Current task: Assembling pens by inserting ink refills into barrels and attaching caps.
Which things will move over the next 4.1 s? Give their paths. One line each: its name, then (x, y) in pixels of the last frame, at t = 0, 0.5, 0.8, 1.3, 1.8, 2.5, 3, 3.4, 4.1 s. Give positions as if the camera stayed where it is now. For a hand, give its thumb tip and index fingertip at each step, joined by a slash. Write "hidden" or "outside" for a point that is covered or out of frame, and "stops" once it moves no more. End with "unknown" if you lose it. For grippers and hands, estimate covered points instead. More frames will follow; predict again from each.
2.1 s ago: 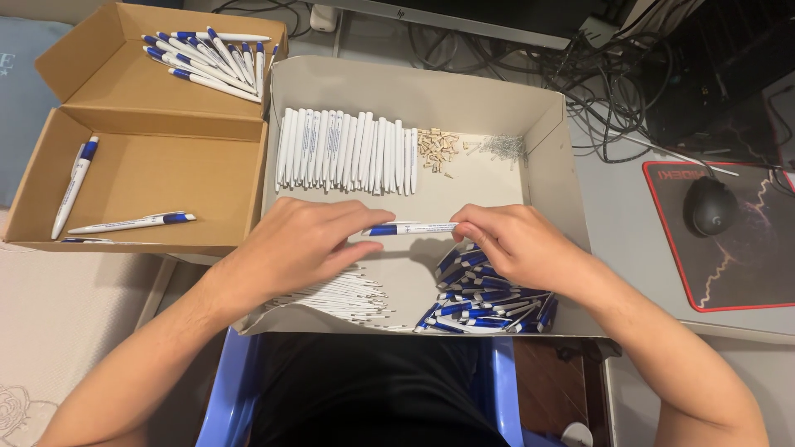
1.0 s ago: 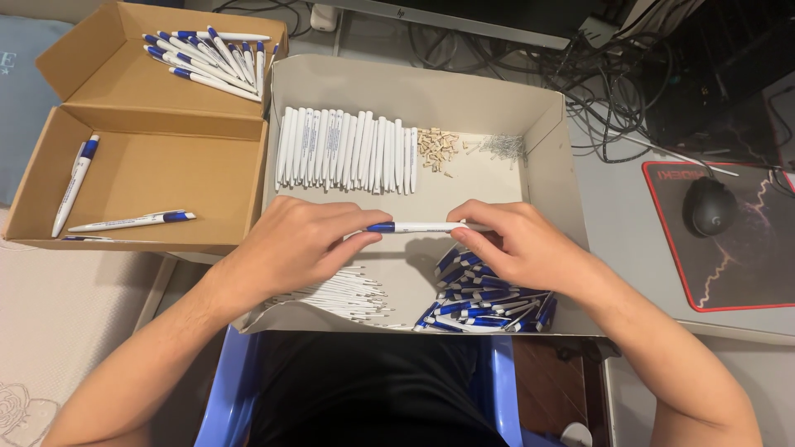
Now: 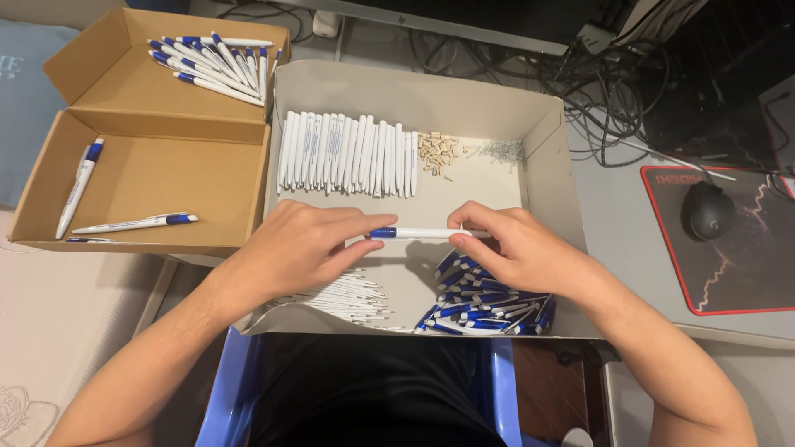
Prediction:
right hand: (460, 238)/(452, 238) (460, 235)/(446, 241) (457, 240)/(445, 244) (457, 238)/(448, 247) (458, 238)/(449, 247) (454, 248)/(445, 242) (454, 246)/(447, 246) (455, 242)/(445, 249) (450, 254)/(442, 240)

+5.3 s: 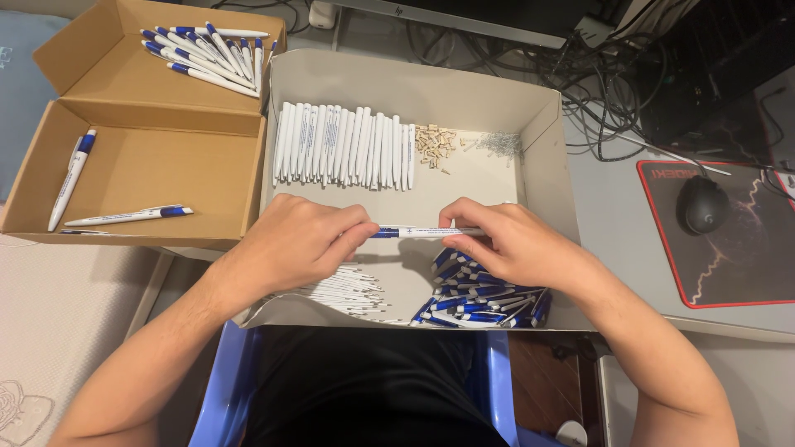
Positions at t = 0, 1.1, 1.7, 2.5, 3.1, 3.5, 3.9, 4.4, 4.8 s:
white pen barrel: (440, 232) (446, 222) (475, 190) (520, 167) (518, 167) (516, 168) (513, 176) (486, 198) (469, 201)
blue pen cap with white clip: (385, 232) (378, 212) (382, 229) (434, 115) (449, 146) hidden hidden hidden hidden
left hand: (365, 224)/(348, 245) (362, 220)/(368, 209) (367, 227)/(385, 223) (417, 110)/(419, 113) (431, 136)/(431, 140) (493, 264)/(493, 258) (493, 283)/(497, 272) (416, 215)/(421, 200) (402, 212)/(409, 211)
right hand: (452, 240)/(444, 233) (457, 229)/(448, 222) (487, 201)/(469, 199) (523, 180)/(520, 180) (521, 179)/(519, 178) (522, 179)/(516, 172) (519, 185)/(511, 176) (496, 200)/(483, 190) (483, 205)/(467, 194)

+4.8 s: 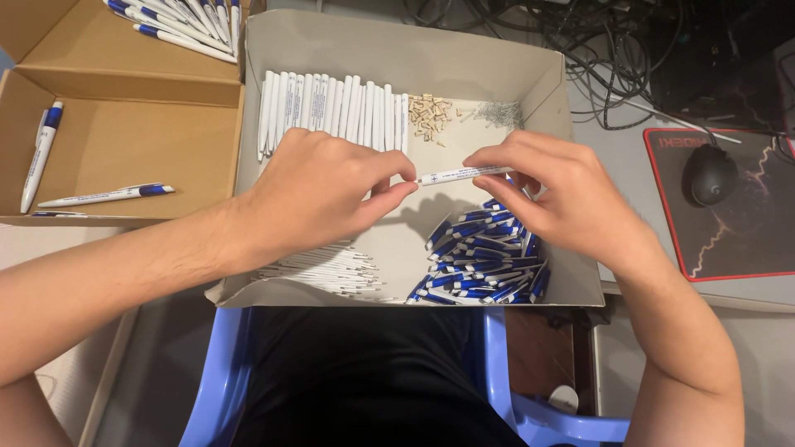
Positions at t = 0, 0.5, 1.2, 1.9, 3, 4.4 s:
white pen barrel: (465, 174) (490, 166) (520, 137) (499, 83) hidden hidden
thin white ink refill: (416, 181) (420, 169) (401, 177) (336, 220) hidden hidden
left hand: (393, 186)/(401, 185) (353, 172)/(361, 174) (338, 179)/(343, 181) (294, 202)/(278, 224) (392, 194)/(398, 208) (139, 201)/(137, 198)
right hand: (480, 178)/(463, 165) (503, 172)/(487, 160) (505, 155)/(514, 171) (514, 89)/(521, 88) (351, 101)/(364, 113) (446, 165)/(477, 200)

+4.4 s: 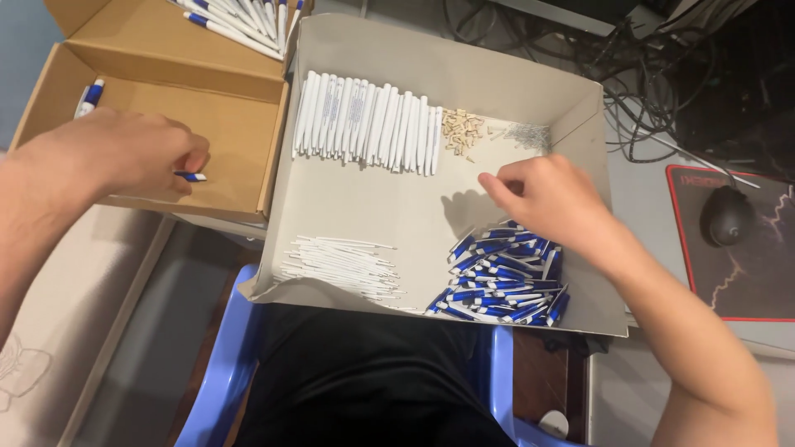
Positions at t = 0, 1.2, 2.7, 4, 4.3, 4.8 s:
white pen barrel: hidden (474, 180) (476, 201) (480, 196) stops
blue pen cap with white clip: (189, 176) (412, 178) (418, 197) (417, 192) stops
left hand: (178, 182)/(175, 179) (402, 186)/(407, 174) (412, 201)/(416, 201) (403, 197)/(421, 189) stops
right hand: (487, 178)/(514, 216) (490, 183)/(472, 180) (495, 196)/(493, 211) (501, 196)/(490, 198) stops

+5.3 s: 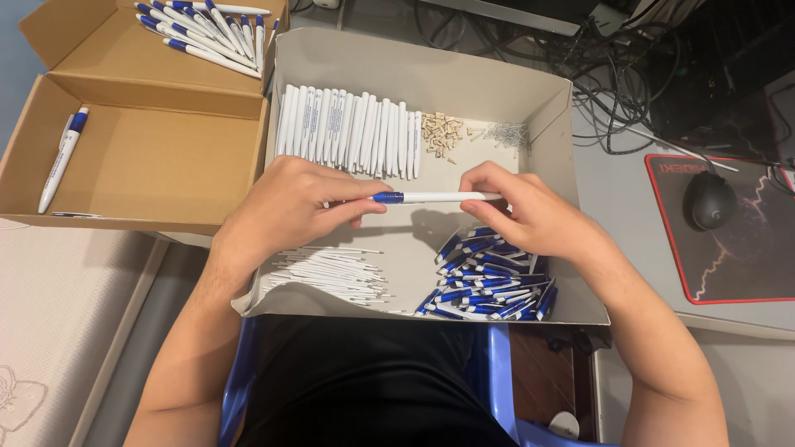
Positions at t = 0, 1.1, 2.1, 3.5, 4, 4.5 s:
white pen barrel: (445, 197) (446, 201) (456, 194) (491, 192) (539, 185) (537, 167)
blue pen cap with white clip: (389, 197) (390, 198) (396, 194) (397, 188) (393, 217) (436, 229)
small beige pen plunger: hidden hidden hidden (430, 191) (493, 161) hidden
left hand: (378, 204)/(396, 189) (377, 204)/(394, 187) (381, 199)/(391, 187) (369, 191)/(383, 216) (370, 215)/(395, 213) (412, 225)/(429, 225)
right hand: (471, 201)/(462, 197) (469, 202)/(451, 195) (478, 196)/(467, 190) (515, 191)/(507, 180) (540, 195)/(534, 182) (547, 183)/(539, 175)

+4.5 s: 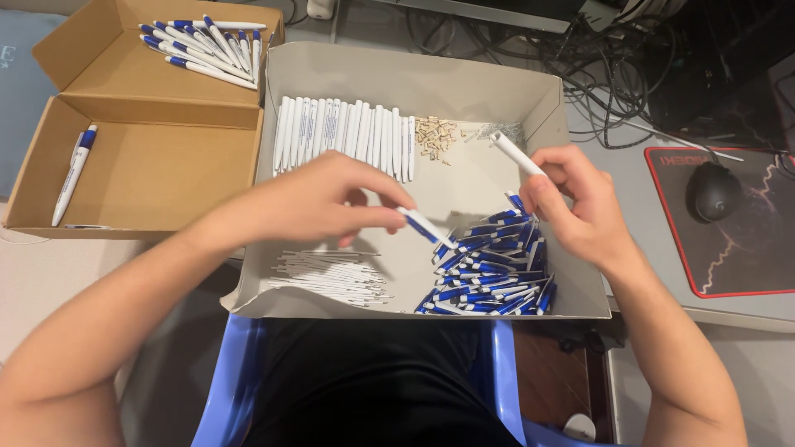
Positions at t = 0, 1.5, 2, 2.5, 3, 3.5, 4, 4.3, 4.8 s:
white pen barrel: (525, 163) (510, 164) (506, 168) (492, 179) (487, 185) (490, 184) (491, 188) (497, 186) (496, 167)
thin white ink refill: hidden hidden hidden (441, 170) (440, 172) (438, 175) (388, 173) (380, 175) (407, 195)
small metal spring: hidden hidden hidden hidden hidden hidden (434, 178) (433, 177) (457, 198)
left hand: (400, 223)/(418, 223) (456, 201)/(442, 204) (423, 126)/(416, 131) (432, 171)/(429, 165) (429, 168)/(411, 176) (385, 166)/(368, 175) (316, 165)/(313, 176) (311, 170)/(306, 183) (348, 189)/(342, 197)
right hand: (536, 177)/(527, 170) (526, 180)/(512, 172) (522, 181)/(511, 175) (507, 190)/(497, 179) (505, 197)/(490, 185) (509, 199)/(495, 186) (510, 200)/(497, 188) (510, 195)/(500, 188) (471, 208)/(480, 192)

